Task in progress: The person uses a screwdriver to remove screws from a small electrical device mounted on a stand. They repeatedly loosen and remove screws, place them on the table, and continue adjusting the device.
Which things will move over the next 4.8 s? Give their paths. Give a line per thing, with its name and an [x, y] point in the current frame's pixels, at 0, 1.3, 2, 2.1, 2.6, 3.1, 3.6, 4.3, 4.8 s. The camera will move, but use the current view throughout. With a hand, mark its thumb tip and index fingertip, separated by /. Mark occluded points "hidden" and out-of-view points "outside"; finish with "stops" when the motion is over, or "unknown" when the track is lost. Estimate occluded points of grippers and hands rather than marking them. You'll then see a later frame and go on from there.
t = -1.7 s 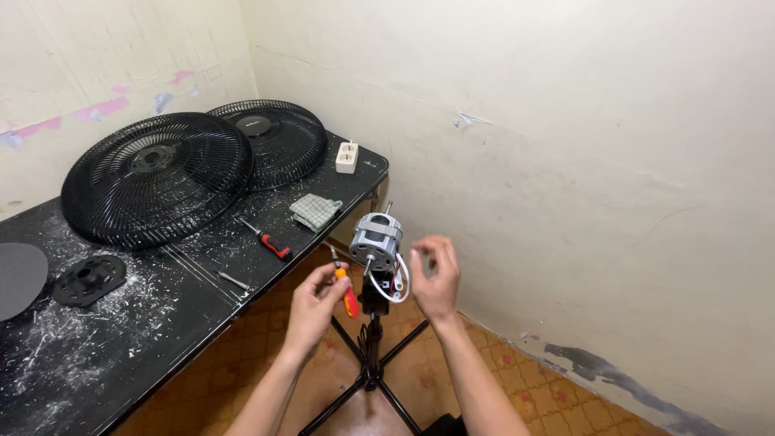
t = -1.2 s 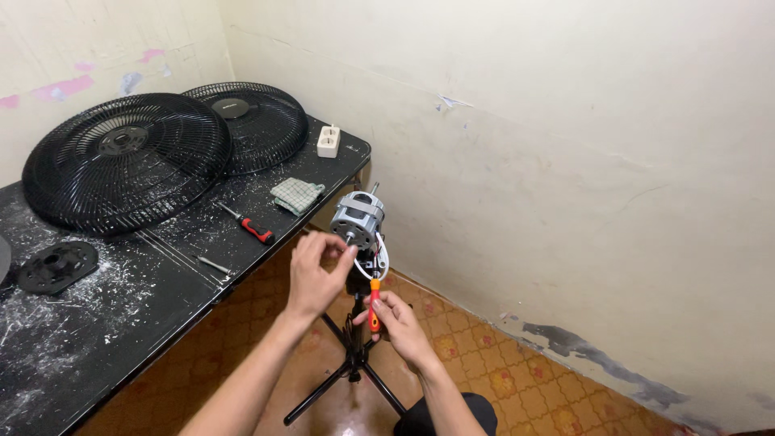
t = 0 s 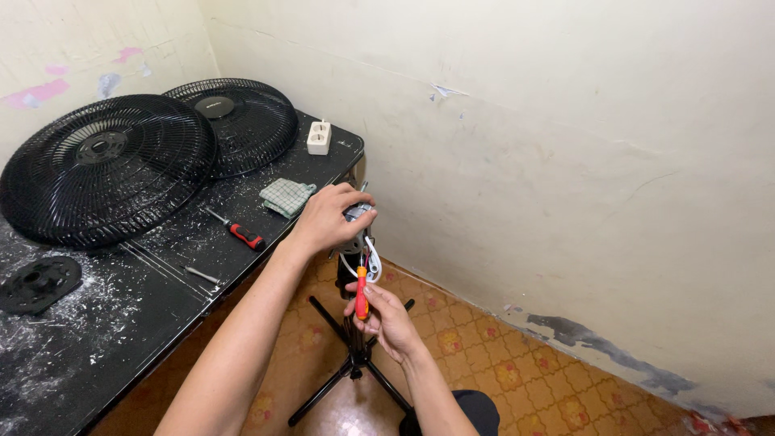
red and yellow screwdriver: [361, 291] [362, 277] [318, 288] [315, 287] [324, 280] [321, 278] [310, 274] stops
silver fan motor: [355, 225] [351, 220] [335, 218] stops
left hand: [372, 214]/[369, 202] [364, 302]/[358, 284] [316, 305]/[305, 293] [314, 302]/[303, 286] [324, 294]/[315, 277] [323, 288]/[318, 276] [315, 276]/[305, 270] [320, 277]/[310, 274] [314, 268]/[315, 271]
right hand: [368, 287]/[350, 287] [397, 244]/[400, 236] [325, 251]/[355, 214] [325, 244]/[355, 214] [327, 238]/[343, 203] [322, 237]/[339, 207] [324, 236]/[343, 206] [344, 254]/[362, 210] [347, 254]/[366, 215]

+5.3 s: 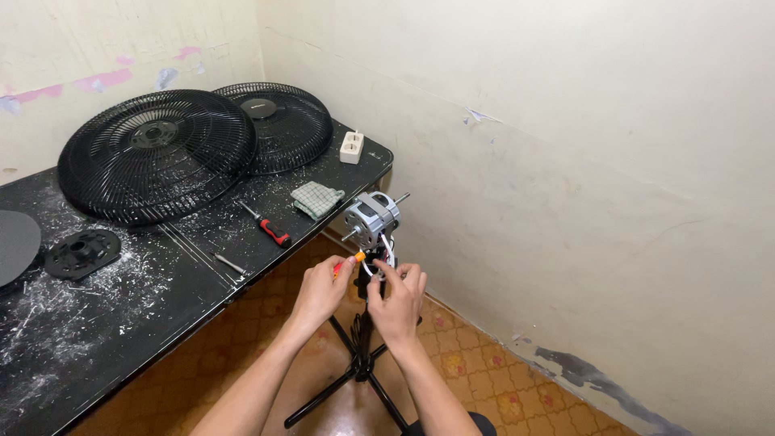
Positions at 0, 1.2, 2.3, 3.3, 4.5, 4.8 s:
red and yellow screwdriver: [349, 262] [334, 244] [332, 257] [328, 249] stops
left hand: [351, 259]/[348, 265] [334, 244]/[330, 243] [336, 257]/[328, 260] [332, 255]/[325, 247] stops
right hand: [375, 280]/[376, 267] [369, 259]/[383, 245] [371, 255]/[380, 242] [371, 252]/[375, 244] [370, 260]/[375, 241] [382, 244]/[377, 243]

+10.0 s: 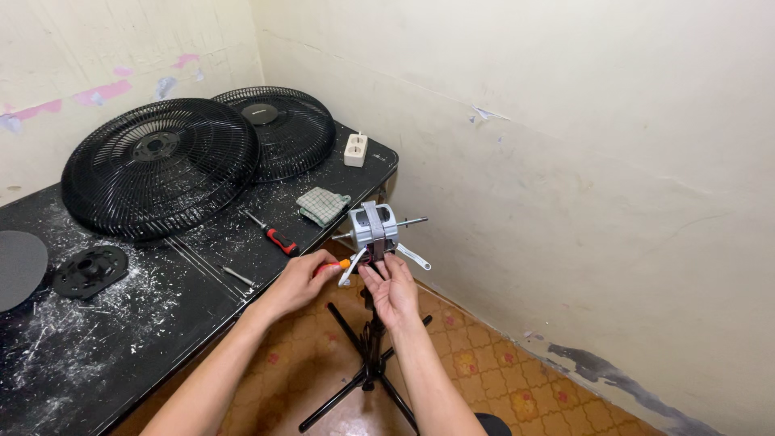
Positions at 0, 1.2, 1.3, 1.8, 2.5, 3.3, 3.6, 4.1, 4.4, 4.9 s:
red and yellow screwdriver: [335, 266] [333, 269] [332, 270] [332, 270] [270, 255] [265, 256] stops
left hand: [336, 269]/[331, 268] [340, 274]/[335, 264] [338, 273]/[336, 263] [341, 269]/[337, 267] [276, 264]/[276, 258] [260, 247]/[254, 241] [260, 251]/[253, 246] [311, 242]/[309, 241] [354, 264]/[351, 260] [360, 257]/[365, 255]

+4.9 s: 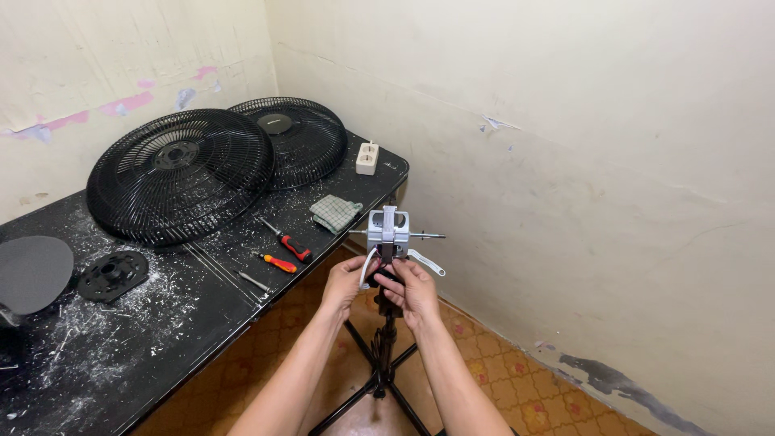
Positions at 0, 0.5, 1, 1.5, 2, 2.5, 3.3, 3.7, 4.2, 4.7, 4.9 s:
small silver screw: hidden hidden hidden hidden hidden [359, 263] [345, 271] [329, 268] [340, 271] [338, 280] [336, 287]
small round silver nut: hidden hidden hidden hidden hidden hidden hidden hidden [338, 314] [335, 312] [317, 298]
left hand: [375, 262]/[379, 261] [378, 263]/[382, 268] [377, 261]/[380, 265] [379, 263]/[383, 266] [378, 264]/[378, 271] [352, 261]/[356, 264] [334, 277]/[342, 264] [328, 273]/[338, 270] [336, 274]/[348, 269] [329, 270]/[348, 265] [275, 263]/[328, 238]
right hand: [398, 260]/[395, 262] [399, 262]/[394, 262] [399, 264]/[393, 263] [395, 269]/[395, 266] [398, 271]/[398, 265] [409, 272]/[405, 270] [378, 292]/[374, 283] [340, 314]/[339, 303] [347, 283]/[346, 260] [348, 290]/[346, 277] [344, 300]/[346, 289]

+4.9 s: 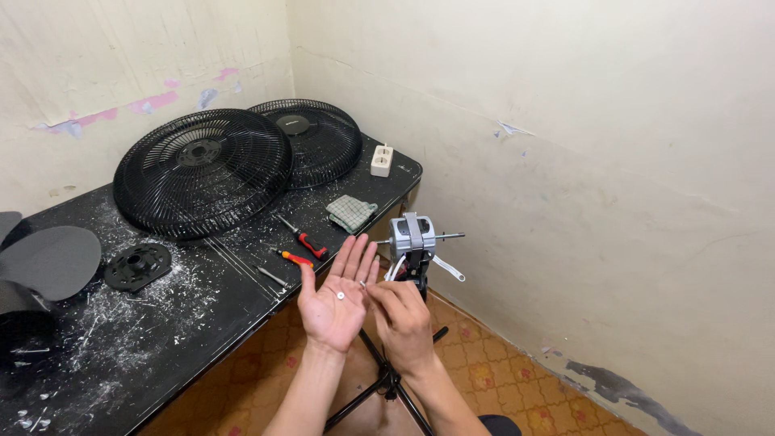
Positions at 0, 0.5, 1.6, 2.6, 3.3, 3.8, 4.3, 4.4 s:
small round silver nut: [340, 296] [344, 293] [347, 291] [368, 312] [367, 320] hidden hidden hidden
left hand: [301, 260]/[353, 237] [298, 259]/[359, 233] [307, 256]/[364, 237] [330, 273]/[389, 256] [328, 277]/[389, 260] [339, 281]/[375, 259] [368, 293]/[391, 291] [368, 295]/[393, 289]
right hand: [369, 298]/[372, 287] [358, 309]/[355, 289] [382, 326]/[377, 312] [381, 310]/[379, 299] [375, 328]/[374, 316] [367, 329]/[366, 316] [376, 307]/[379, 293] [377, 305]/[380, 292]

